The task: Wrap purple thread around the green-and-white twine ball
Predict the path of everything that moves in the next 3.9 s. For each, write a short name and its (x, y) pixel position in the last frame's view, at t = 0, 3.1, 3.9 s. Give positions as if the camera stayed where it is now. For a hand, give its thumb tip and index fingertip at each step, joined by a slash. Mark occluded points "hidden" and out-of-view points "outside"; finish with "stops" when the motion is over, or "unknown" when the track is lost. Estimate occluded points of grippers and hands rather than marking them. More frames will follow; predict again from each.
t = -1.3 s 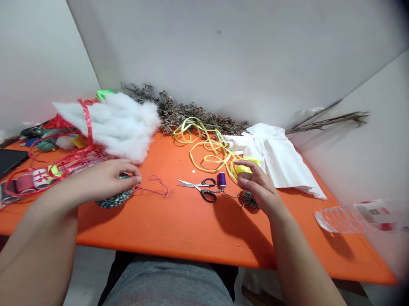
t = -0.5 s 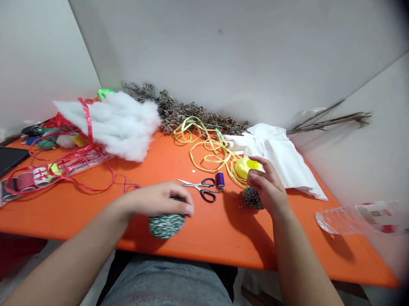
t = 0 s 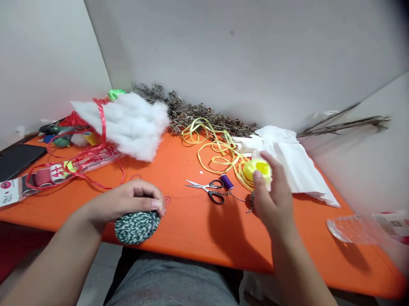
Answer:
large green-and-white twine ball: (137, 224) (87, 176) (122, 172)
thin purple thread: (166, 201) (155, 180) (159, 166)
short purple yarn piece: hidden (117, 146) (149, 159)
left hand: (162, 207)/(159, 214) (86, 133)/(97, 142) (136, 152)/(133, 153)
right hand: (255, 173)/(257, 153) (188, 191)/(197, 149) (331, 190)/(310, 200)

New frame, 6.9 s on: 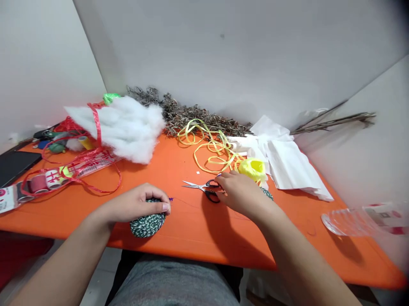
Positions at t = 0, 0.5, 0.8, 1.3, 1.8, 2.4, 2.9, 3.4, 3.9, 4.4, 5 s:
large green-and-white twine ball: (148, 220) (147, 224) (143, 225) (145, 229) (147, 240) (146, 241) (146, 240) (145, 240) (156, 243) (152, 227) (153, 220)
black-handled scissors: (204, 188) (204, 165) (208, 221) (184, 240) (182, 238) (184, 239) (185, 237) (188, 235) (215, 217) (214, 157) (186, 156)
thin purple thread: (198, 207) (192, 204) (254, 218) (260, 219) (259, 219) (260, 219) (261, 218) (261, 219) stops
short purple yarn piece: (171, 200) (171, 200) (168, 200) (171, 205) (175, 219) (176, 219) (175, 219) (175, 218) (185, 222) (187, 173) hidden
left hand: (172, 209)/(168, 215) (172, 210)/(169, 216) (168, 211)/(165, 217) (172, 218)/(170, 224) (171, 236)/(171, 244) (173, 237)/(169, 247) (173, 237)/(169, 247) (173, 235)/(169, 244) (182, 237)/(180, 246) (173, 217)/(174, 222) (173, 205)/(173, 212)
right hand: (224, 189)/(221, 188) (212, 174)/(213, 165) (209, 230)/(201, 236) (183, 267)/(183, 262) (174, 270)/(182, 256) (167, 266)/(189, 261) (173, 261)/(189, 261) (178, 258)/(185, 261) (188, 230)/(196, 216) (192, 165)/(200, 166) (192, 160)/(194, 155)

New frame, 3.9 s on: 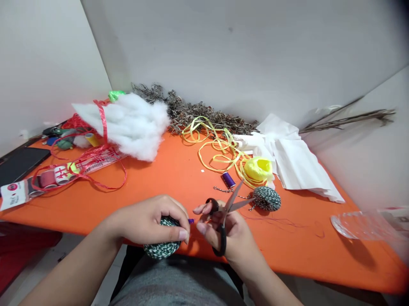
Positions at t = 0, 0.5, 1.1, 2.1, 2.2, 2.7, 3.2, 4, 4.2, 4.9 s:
large green-and-white twine ball: (162, 241) (158, 224) (159, 217) (162, 215) (161, 215) (163, 214) (164, 215) (163, 227) (164, 228) (163, 234)
black-handled scissors: (223, 217) (221, 155) (191, 154) (191, 159) stops
short purple yarn piece: (191, 221) (193, 171) hidden (192, 163) stops
left hand: (189, 235)/(186, 244) (179, 215)/(180, 220) (178, 204)/(179, 210) (179, 200)/(182, 205) (179, 200)/(183, 205) (180, 201)/(183, 205) (180, 201)/(184, 202) (167, 236)/(172, 209) (170, 242)/(173, 210) (170, 230)/(174, 216)
right hand: (194, 229)/(202, 215) (199, 164)/(206, 164) (197, 159)/(198, 153) (185, 193)/(179, 191) (183, 200)/(177, 196) (186, 201)/(180, 201) (188, 202)/(182, 204) (180, 216)/(173, 216) (180, 215)/(174, 218) (179, 223)/(173, 225)

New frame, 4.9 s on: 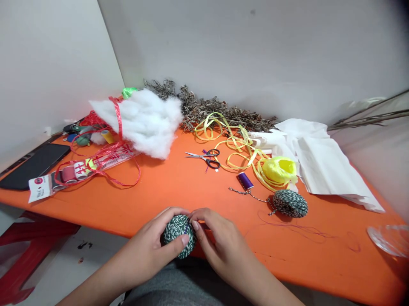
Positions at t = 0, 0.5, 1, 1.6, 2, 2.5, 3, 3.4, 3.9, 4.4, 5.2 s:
large green-and-white twine ball: (179, 236) (181, 234) (184, 231) (189, 223) (192, 222) (204, 220) (210, 230) (211, 231) (211, 232) (213, 237) (218, 236)
thin purple thread: (307, 230) (307, 230) (307, 230) (307, 230) (311, 231) (329, 241) (344, 241) (358, 242) (358, 243) hidden hidden
left hand: (187, 233)/(189, 217) (187, 232)/(187, 213) (185, 232)/(187, 212) (191, 224)/(192, 205) (195, 224)/(195, 205) (210, 220)/(210, 204) (217, 233)/(219, 213) (217, 239)/(220, 214) (220, 241)/(219, 215) (218, 245)/(217, 214) (216, 255)/(219, 212)
right hand: (196, 226)/(189, 228) (199, 230)/(189, 229) (225, 225)/(217, 216) (230, 235)/(221, 225) (227, 231)/(221, 239) (235, 244)/(223, 249) (230, 228)/(226, 235) (228, 232)/(225, 235) (228, 234)/(225, 237) (228, 228)/(228, 232) (233, 219)/(232, 224)

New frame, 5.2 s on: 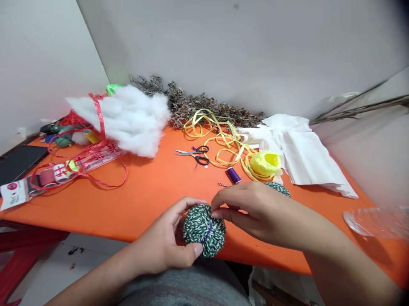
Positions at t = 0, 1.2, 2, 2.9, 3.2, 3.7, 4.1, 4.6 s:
large green-and-white twine ball: (204, 230) (207, 231) (208, 227) (208, 229) (210, 233) (207, 228) (202, 218) (189, 177)
thin purple thread: hidden hidden hidden hidden hidden (311, 223) (305, 223) (294, 222)
left hand: (201, 249)/(206, 207) (193, 257)/(202, 207) (190, 251)/(199, 205) (190, 252)/(201, 207) (191, 255)/(206, 210) (191, 249)/(199, 208) (194, 238)/(191, 192) (182, 182)/(184, 167)
right hand: (216, 213)/(216, 218) (222, 207)/(221, 209) (228, 209)/(230, 214) (222, 201)/(224, 206) (221, 198)/(223, 204) (222, 199)/(222, 204) (216, 199)/(210, 201) (204, 200)/(200, 203)

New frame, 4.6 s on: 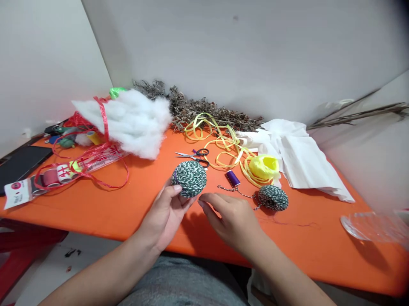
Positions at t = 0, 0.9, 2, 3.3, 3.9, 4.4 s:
large green-and-white twine ball: (189, 178) (196, 164) (218, 186) (224, 190) (227, 194) (221, 204)
left hand: (183, 184)/(185, 169) (198, 163)/(191, 161) (223, 196)/(212, 171) (226, 200)/(214, 175) (230, 208)/(219, 179) (223, 212)/(213, 186)
right hand: (204, 202)/(200, 204) (213, 195)/(213, 198) (222, 178)/(222, 185) (222, 176)/(221, 183) (226, 179)/(228, 186) (226, 195)/(227, 202)

